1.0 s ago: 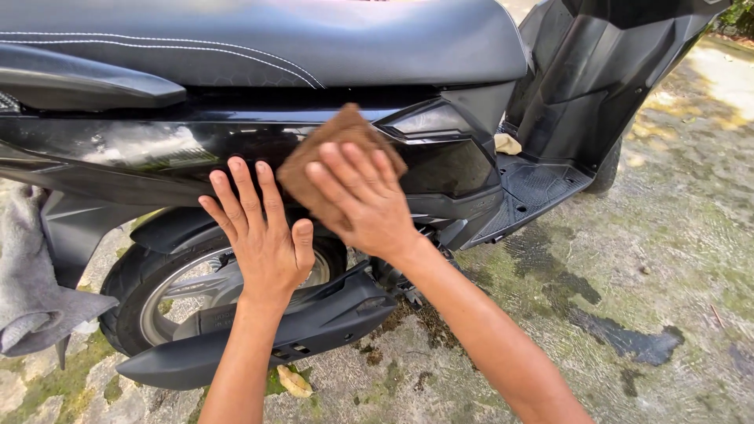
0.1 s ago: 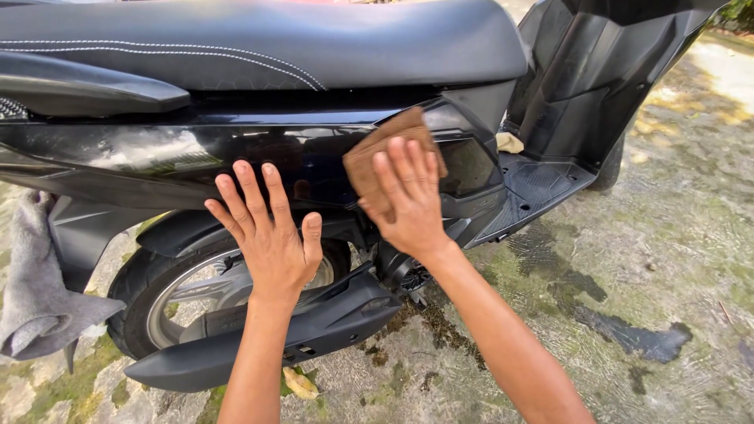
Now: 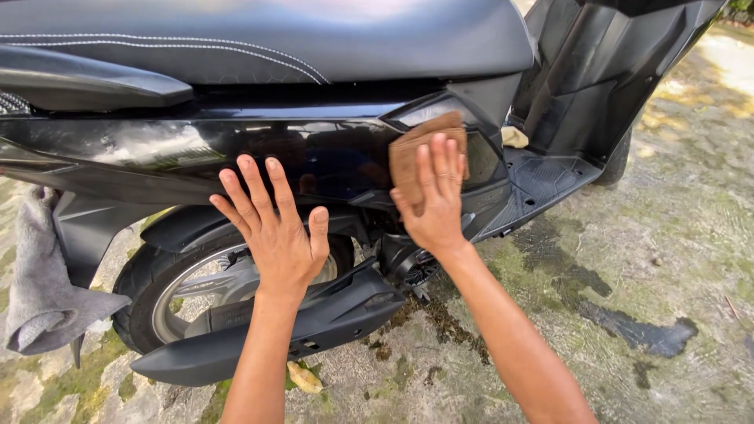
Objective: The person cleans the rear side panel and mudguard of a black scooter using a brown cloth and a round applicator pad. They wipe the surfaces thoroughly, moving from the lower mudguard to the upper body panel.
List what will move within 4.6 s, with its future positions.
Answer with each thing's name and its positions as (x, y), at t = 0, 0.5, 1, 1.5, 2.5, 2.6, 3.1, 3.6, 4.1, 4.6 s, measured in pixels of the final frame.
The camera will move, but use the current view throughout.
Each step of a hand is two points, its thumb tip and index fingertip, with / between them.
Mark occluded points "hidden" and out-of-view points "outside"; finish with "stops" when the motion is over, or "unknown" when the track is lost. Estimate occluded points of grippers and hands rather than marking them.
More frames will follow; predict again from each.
brown cloth: (429, 159) (415, 167) (354, 125) (352, 186) (347, 174) (327, 180) (316, 164) (178, 178) (213, 173) (309, 192)
left hand: (322, 203)/(273, 163) (330, 213)/(272, 164) (289, 233)/(254, 186) (288, 247)/(266, 217) (366, 200)/(376, 169) (342, 205)/(349, 175) (369, 175)/(356, 138) (231, 180)/(197, 143) (240, 185)/(255, 158) (330, 207)/(355, 183)
right hand: (393, 187)/(423, 149) (381, 198)/(400, 157) (325, 170)/(321, 114) (329, 222)/(327, 184) (375, 202)/(382, 159) (364, 212)/(364, 170) (394, 192)/(390, 160) (409, 185)/(418, 155) (424, 183)/(427, 157) (421, 184)/(430, 157)

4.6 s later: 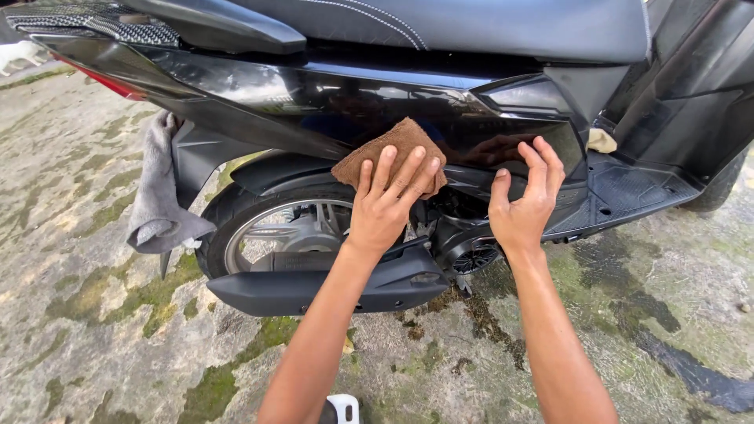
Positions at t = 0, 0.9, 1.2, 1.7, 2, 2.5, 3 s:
brown cloth: (390, 161) (370, 138) (241, 99) (400, 133) (246, 98) (339, 128) (277, 124)
left hand: (406, 179)/(436, 159) (395, 158)/(414, 128) (266, 108)/(259, 70) (425, 153)/(454, 122) (272, 112)/(268, 70) (370, 145)/(379, 109) (303, 141)/(307, 108)

